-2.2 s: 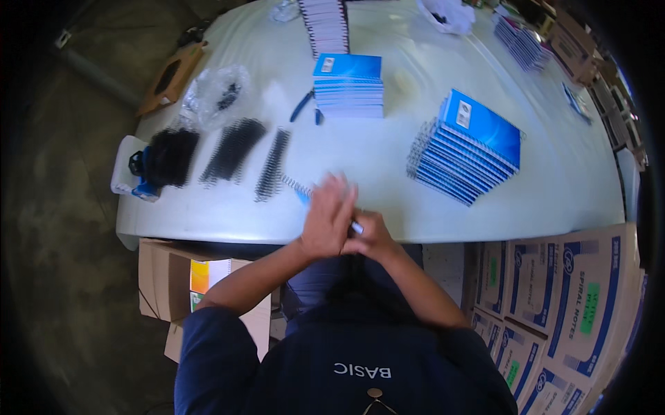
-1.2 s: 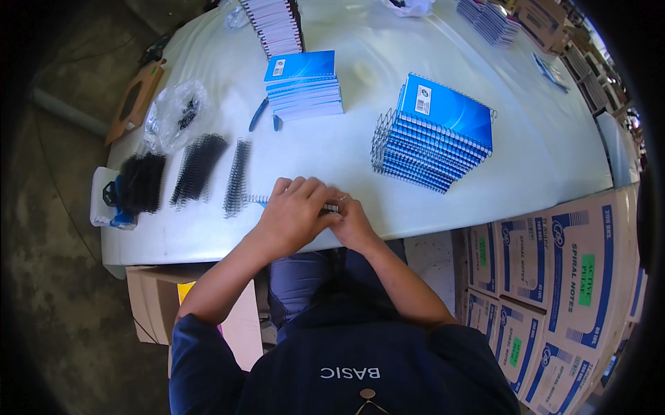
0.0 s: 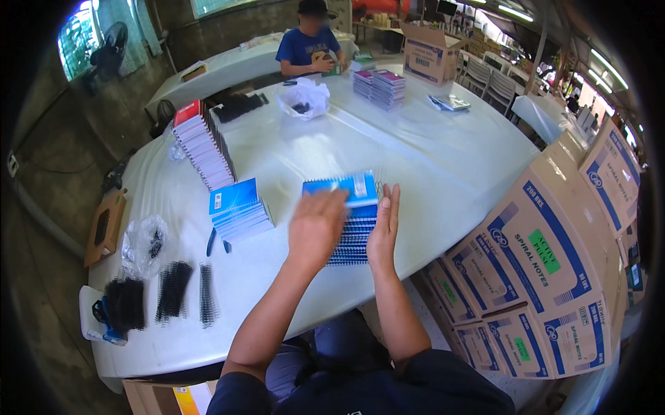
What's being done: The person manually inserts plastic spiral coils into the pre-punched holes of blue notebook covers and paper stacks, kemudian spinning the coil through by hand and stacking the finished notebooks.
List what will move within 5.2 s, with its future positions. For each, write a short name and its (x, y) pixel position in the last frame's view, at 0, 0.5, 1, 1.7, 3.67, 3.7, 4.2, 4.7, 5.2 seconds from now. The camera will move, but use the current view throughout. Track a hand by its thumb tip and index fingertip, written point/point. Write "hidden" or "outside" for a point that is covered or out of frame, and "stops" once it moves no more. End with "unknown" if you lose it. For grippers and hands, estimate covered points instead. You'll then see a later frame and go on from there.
blue notebook: (233, 196) (233, 196) (233, 270) (286, 297) (286, 296) (285, 296) (283, 299) (280, 301) (273, 315)
black spiral coil: hidden hidden hidden hidden (229, 316) (228, 316) (225, 296) (227, 299) (226, 309)
left hand: (338, 208)/(340, 188) (291, 199)/(290, 200) (243, 278)/(247, 267) (272, 305)/(269, 296) (242, 283)/(242, 309) (242, 283)/(242, 308) (246, 294)/(245, 292) (251, 305)/(243, 300) (271, 325)/(238, 292)
right hand: (385, 203)/(398, 188) (383, 210)/(384, 199) (288, 300)/(294, 267) (292, 300)/(286, 291) (292, 300)/(280, 290) (292, 300)/(280, 290) (290, 302)/(279, 291) (288, 306)/(279, 295) (285, 318)/(274, 305)

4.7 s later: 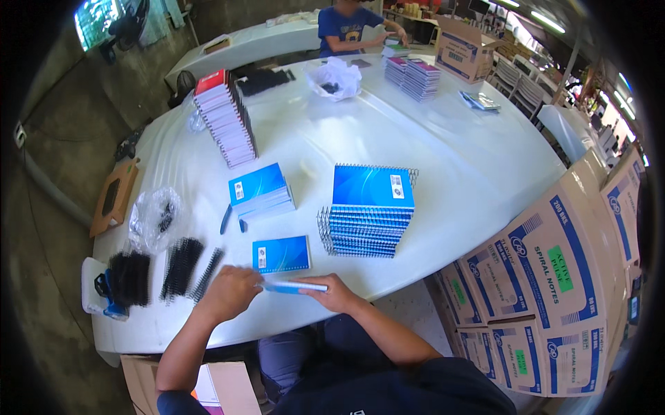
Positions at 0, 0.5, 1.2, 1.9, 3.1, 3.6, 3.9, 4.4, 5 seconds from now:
blue notebook: (294, 287) (286, 302) (287, 317) (283, 321) (283, 295) (283, 293) (283, 294) (283, 293) (283, 301)
black spiral coil: (239, 282) (237, 292) (248, 306) (262, 314) (272, 291) (272, 290) (272, 290) (271, 290) (272, 302)
left hand: (265, 291)/(257, 284) (283, 311)/(251, 275) (295, 351)/(265, 314) (307, 358)/(283, 319) (300, 298)/(298, 289) (300, 300)/(299, 290) (299, 298)/(298, 290) (300, 299)/(298, 290) (306, 302)/(301, 294)
right hand: (303, 294)/(294, 282) (299, 306)/(288, 292) (298, 320)/(280, 308) (291, 322)/(276, 307) (287, 300)/(287, 292) (288, 300)/(287, 293) (286, 301)/(285, 292) (287, 301)/(286, 293) (294, 304)/(289, 298)

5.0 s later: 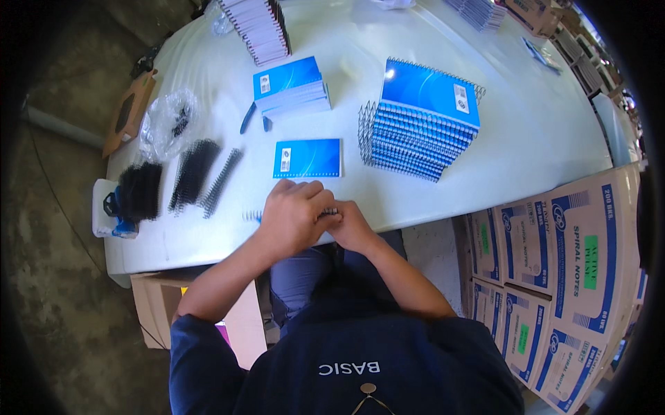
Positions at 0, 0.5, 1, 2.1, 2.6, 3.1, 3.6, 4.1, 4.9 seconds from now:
blue notebook: (303, 214) (446, 77) (428, 90) stops
blue notebook: (308, 158) (308, 158) (308, 158) (317, 195) (323, 182) (325, 178) (325, 187) (323, 186) (314, 223)
black spiral coil: (291, 214) (439, 95) (434, 69) stops
black spiral coil: hidden hidden hidden hidden (218, 172) (260, 181) (258, 184) (258, 182) (259, 203)
left hand: (331, 218)/(326, 207) (413, 102)/(412, 69) (362, 80)/(361, 86) (297, 205)/(297, 187) (220, 161)/(213, 160) (275, 169)/(274, 186) (279, 185)/(276, 182) (283, 187)/(281, 172) (308, 243)/(269, 191)
right hand: (317, 218)/(312, 210) (475, 128)/(486, 84) (475, 129)/(485, 106) (329, 197)/(328, 184) (335, 188)/(328, 171) (338, 182)/(332, 169) (336, 192)/(328, 180) (334, 193)/(325, 179) (326, 223)/(312, 209)

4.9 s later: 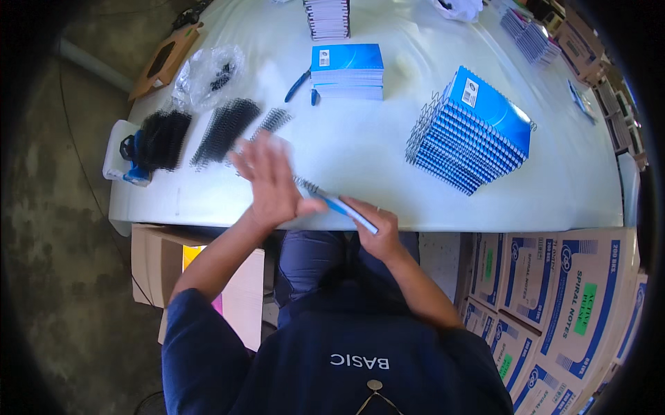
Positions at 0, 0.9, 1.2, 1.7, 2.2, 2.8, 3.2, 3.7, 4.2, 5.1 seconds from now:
blue notebook: (347, 212) (332, 223) (326, 212) (325, 200) (342, 194) (496, 111) (487, 109) stops
blue notebook: (347, 57) (347, 57) (347, 57) (347, 57) (347, 57) (347, 57) (347, 57) (352, 204) (366, 182) (368, 180)
black spiral coil: (293, 179) (295, 199) (303, 200) (316, 192) (325, 186) (504, 97) (497, 91) stops
black spiral coil: hidden hidden hidden hidden hidden hidden hidden hidden (255, 138) (286, 157)
left hand: (333, 231)/(308, 169) (337, 254)/(333, 210) (356, 250)/(356, 205) (348, 212)/(358, 197) (363, 196)/(364, 178) (491, 113)/(486, 93) (380, 50)/(375, 37) (333, 195)/(338, 186) (261, 133)/(250, 135) (294, 155)/(300, 153)
right hand: (356, 214)/(347, 198) (337, 232)/(329, 209) (334, 232)/(329, 208) (340, 206)/(338, 195) (358, 202)/(358, 188) (532, 146)/(530, 131) (532, 171)/(542, 164) (363, 202)/(365, 177) (373, 192)/(369, 175) (375, 188)/(370, 172)

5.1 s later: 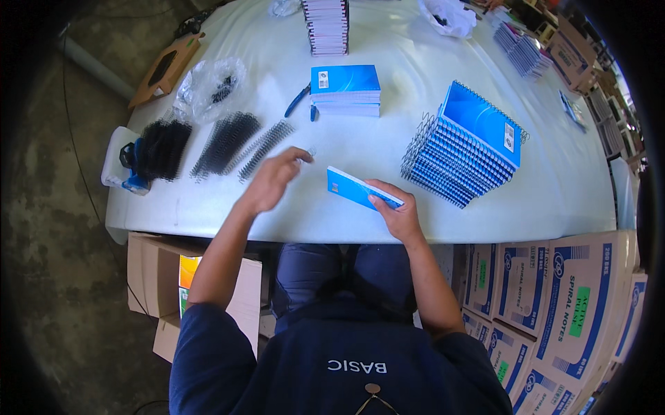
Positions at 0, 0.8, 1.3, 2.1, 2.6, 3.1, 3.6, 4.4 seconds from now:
blue notebook: (364, 190) (358, 195) (348, 209) (340, 231) (344, 232) (330, 229) (325, 207) (390, 206)
black spiral coil: (285, 166) (292, 171) (303, 173) (288, 203) (314, 211) (306, 202) (320, 195) (375, 197)
left hand: (293, 164)/(299, 163) (320, 169)/(316, 171) (341, 229)/(327, 173) (330, 251)/(305, 191) (342, 289)/(340, 241) (343, 268)/(328, 208) (353, 229)/(360, 202) (403, 194)/(406, 173)
right hand: (371, 197)/(366, 182) (367, 202)/(359, 187) (359, 212)/(356, 197) (349, 233)/(335, 217) (350, 236)/(340, 218) (339, 234)/(331, 211) (338, 222)/(336, 209) (411, 214)/(419, 187)

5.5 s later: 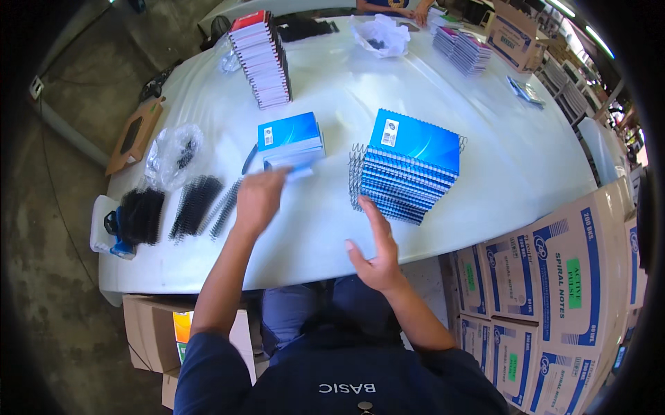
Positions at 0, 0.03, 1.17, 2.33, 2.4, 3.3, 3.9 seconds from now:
blue notebook: (288, 171) (288, 196) (325, 232) (323, 234) (324, 234) (303, 265) (301, 278)
black spiral coil: hidden hidden (248, 215) (256, 240) (256, 240) (246, 242) (239, 254)
left hand: (283, 186)/(288, 174) (286, 206)/(293, 195) (261, 206)/(263, 207) (278, 212)/(268, 237) (277, 208)/(269, 235) (295, 264)/(254, 218) (282, 280)/(233, 236)
right hand: (349, 247)/(368, 203) (340, 247)/(354, 206) (332, 238)/(326, 225) (332, 240)/(326, 228) (332, 241)/(325, 228) (313, 269)/(303, 258) (313, 283)/(297, 275)

